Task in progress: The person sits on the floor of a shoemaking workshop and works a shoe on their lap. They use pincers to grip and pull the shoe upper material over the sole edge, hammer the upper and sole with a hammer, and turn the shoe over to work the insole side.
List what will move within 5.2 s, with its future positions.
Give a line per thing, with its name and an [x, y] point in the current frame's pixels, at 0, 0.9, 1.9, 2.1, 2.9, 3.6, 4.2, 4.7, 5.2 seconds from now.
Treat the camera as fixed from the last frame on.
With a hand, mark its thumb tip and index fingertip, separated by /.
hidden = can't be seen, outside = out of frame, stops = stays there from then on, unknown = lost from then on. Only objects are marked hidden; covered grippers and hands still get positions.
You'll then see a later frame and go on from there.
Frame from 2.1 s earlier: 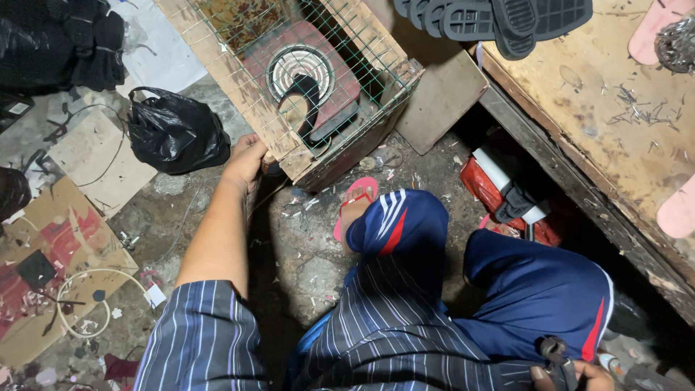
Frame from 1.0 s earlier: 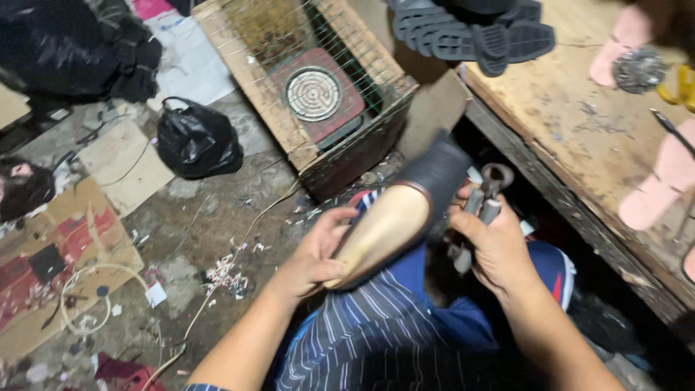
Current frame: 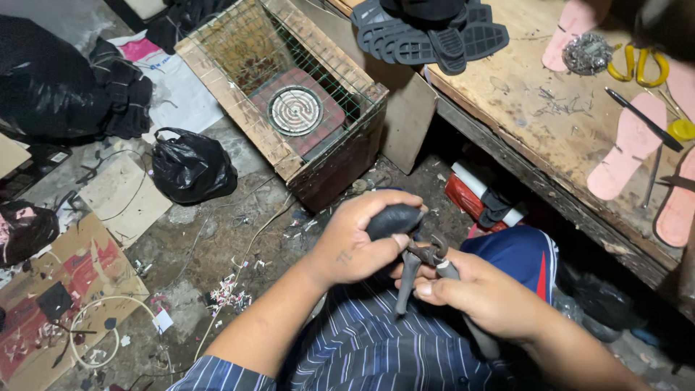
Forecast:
black shoe on a last with pink insole: [393, 223] [414, 208] [423, 205] [413, 201] [430, 212] [417, 205] [420, 210] [447, 224] [426, 213]
metal pincers with grey handles: [434, 272] [456, 249] [450, 226] [434, 225] [451, 237] [436, 230] [440, 264] [467, 248] [438, 249]
left hand: [399, 238]/[413, 202] [421, 221]/[427, 190] [431, 220]/[438, 181] [416, 201]/[425, 180] [433, 216]/[433, 193] [423, 210]/[425, 186] [426, 208]/[431, 191] [443, 235]/[441, 207] [427, 218]/[432, 194]
right hand: [423, 295]/[400, 274] [444, 269]/[435, 248] [431, 228]/[450, 217] [436, 243]/[449, 217] [445, 258]/[450, 229] [430, 239]/[446, 229] [434, 280]/[433, 273] [456, 271]/[471, 255] [430, 263]/[445, 251]

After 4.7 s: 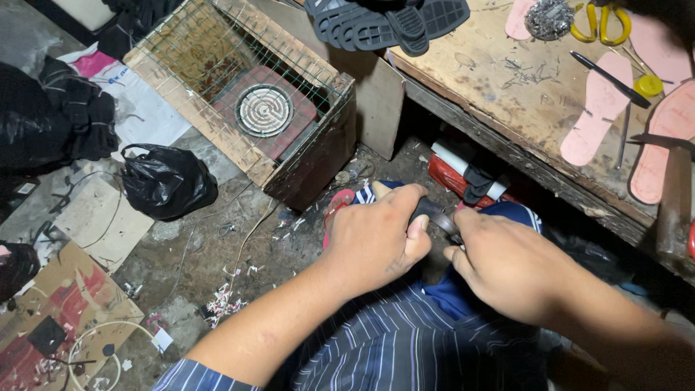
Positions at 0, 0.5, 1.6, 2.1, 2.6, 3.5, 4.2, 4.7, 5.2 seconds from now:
black shoe on a last with pink insole: [426, 211] [404, 202] [415, 204] [401, 208] [418, 220] [398, 197] [402, 191] [411, 210] [392, 194]
metal pincers with grey handles: [450, 230] [422, 234] [436, 226] [431, 259] [439, 248] [411, 217] [416, 215] [439, 240] [407, 224]
left hand: [423, 223]/[418, 194] [405, 207]/[408, 182] [419, 214]/[415, 189] [408, 216]/[405, 199] [418, 235]/[410, 209] [406, 200]/[404, 188] [415, 196]/[404, 186] [418, 221]/[407, 202] [399, 200]/[387, 189]
right hand: [441, 255]/[455, 236] [416, 250]/[430, 236] [426, 228]/[442, 222] [408, 284]/[418, 290] [426, 276]/[416, 260] [424, 248]/[434, 230] [429, 235]/[441, 227] [422, 264]/[427, 266] [407, 240]/[418, 227]

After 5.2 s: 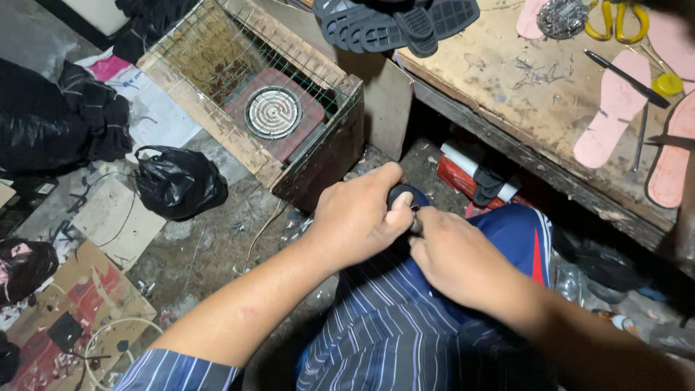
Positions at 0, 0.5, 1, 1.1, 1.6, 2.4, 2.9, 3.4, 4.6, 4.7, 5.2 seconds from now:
black shoe on a last with pink insole: [400, 197] [411, 210] [433, 223] [438, 229] [442, 222] [434, 225] [430, 220] [428, 222] [431, 259] [438, 256] [444, 257]
metal pincers with grey handles: [415, 226] [422, 238] [425, 243] [429, 258] [431, 272] [431, 278] [417, 271] [426, 280] [505, 328] stops
wooden-handled cobbler's hammer: [687, 195] [687, 195] [687, 195] [687, 195] [687, 195] [687, 195] [687, 195] [687, 195] outside outside [553, 258]
left hand: [407, 203]/[395, 191] [416, 219]/[403, 202] [423, 219]/[422, 203] [425, 228]/[431, 211] [414, 221]/[421, 204] [415, 224]/[411, 210] [415, 209]/[402, 198] [412, 217]/[398, 203] [447, 234]/[447, 209] [464, 225]/[471, 207] [468, 179]/[482, 216]
right hand: [415, 242]/[426, 230] [413, 242]/[419, 232] [422, 262]/[438, 252] [413, 280]/[421, 268] [412, 268]/[399, 264] [409, 270]/[395, 266] [403, 259]/[398, 249] [402, 251]/[392, 258] [659, 223]/outside [666, 225]/outside [539, 291]/[542, 282]

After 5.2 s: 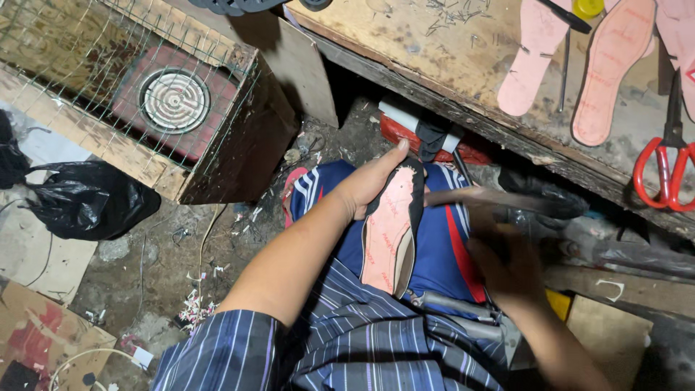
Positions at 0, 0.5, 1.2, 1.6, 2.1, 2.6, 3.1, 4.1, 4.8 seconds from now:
black shoe on a last with pink insole: [392, 226] [393, 228] [394, 228] [398, 228] [393, 228] [357, 222] [421, 182] [400, 217] [378, 201]
wooden-handled cobbler's hammer: [485, 223] [637, 228] [629, 222] [483, 165] [443, 193] [504, 270] [529, 285] [531, 210] [490, 233]
left hand: [403, 141]/[425, 176] [405, 140]/[428, 180] [399, 135]/[425, 178] [391, 126]/[430, 175] [385, 138]/[423, 159] [373, 217]/[380, 176] [443, 192]/[439, 152] [403, 231]/[396, 191] [350, 203]/[344, 183]
right hand: [487, 242]/[490, 232] [491, 245]/[494, 242] [469, 241]/[477, 240] [474, 202]/[480, 210] [459, 233]/[476, 237] [469, 261]/[476, 222] [497, 259]/[518, 219] [531, 238]/[537, 180] [430, 231]/[431, 225]

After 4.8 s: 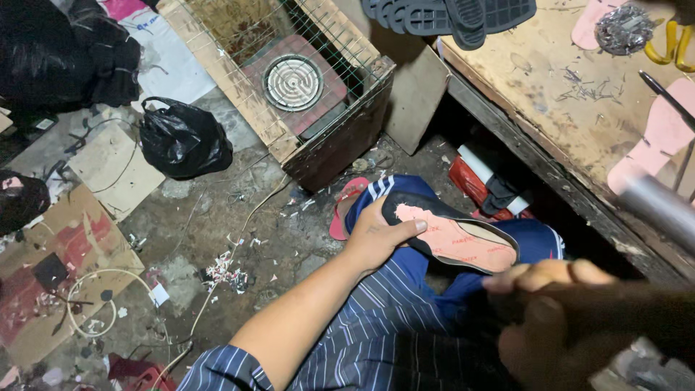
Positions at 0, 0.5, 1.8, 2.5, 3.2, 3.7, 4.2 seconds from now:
black shoe on a last with pink insole: [448, 232] [466, 231] [413, 223] [409, 216] [407, 213] [411, 185] [432, 207]
metal pincers with grey handles: [510, 348] [510, 348] [510, 348] [510, 348] [476, 315] [512, 327] [481, 290]
wooden-handled cobbler's hammer: [630, 282] [439, 239] [482, 259] [636, 220] outside stops
left hand: [422, 224]/[420, 205] [423, 224]/[416, 197] [408, 244]/[414, 208] [384, 223]/[377, 188] [440, 221]/[450, 179] [419, 207]/[443, 135] [443, 242]/[459, 174]
right hand: [509, 274]/[509, 269] [440, 276]/[458, 264] [489, 306]/[506, 269] [617, 250]/[660, 221] [481, 321]/[482, 302] [488, 325]/[499, 301] [458, 302]/[441, 276]

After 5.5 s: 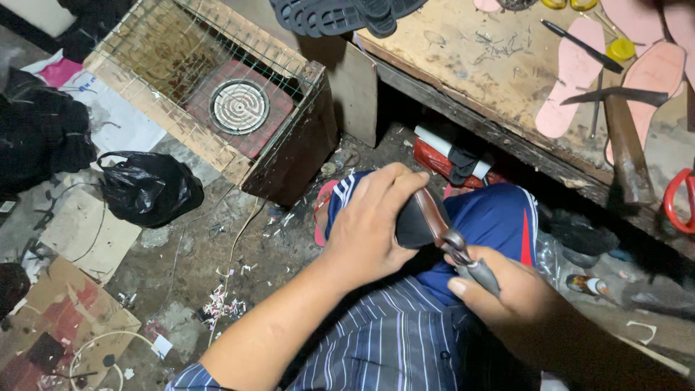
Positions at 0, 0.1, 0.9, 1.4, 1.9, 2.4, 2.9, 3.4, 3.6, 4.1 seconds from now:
black shoe on a last with pink insole: [419, 218] [410, 196] [378, 237] [368, 245] [249, 227] [249, 227] [242, 236] [241, 239] [221, 228] [410, 212]
metal pincers with grey handles: [469, 264] [454, 245] [430, 198] [397, 186] [388, 215] [375, 210] [393, 205] [411, 200] [397, 198] [422, 205]
left hand: [417, 243]/[422, 177] [408, 226]/[405, 157] [389, 196]/[383, 157] [381, 174]/[370, 182] [352, 208]/[345, 207] [282, 276]/[271, 287] [259, 233]/[237, 247] [237, 230]/[242, 236] [227, 251]/[236, 229] [350, 225]/[357, 204]
right hand: [450, 274]/[443, 252] [442, 263]/[448, 235] [410, 205]/[424, 186] [392, 210]/[398, 191] [376, 238]/[387, 213] [405, 234]/[414, 208] [444, 240]/[455, 215] [452, 235]/[466, 211] [445, 228]/[456, 204] [463, 163]/[457, 170]

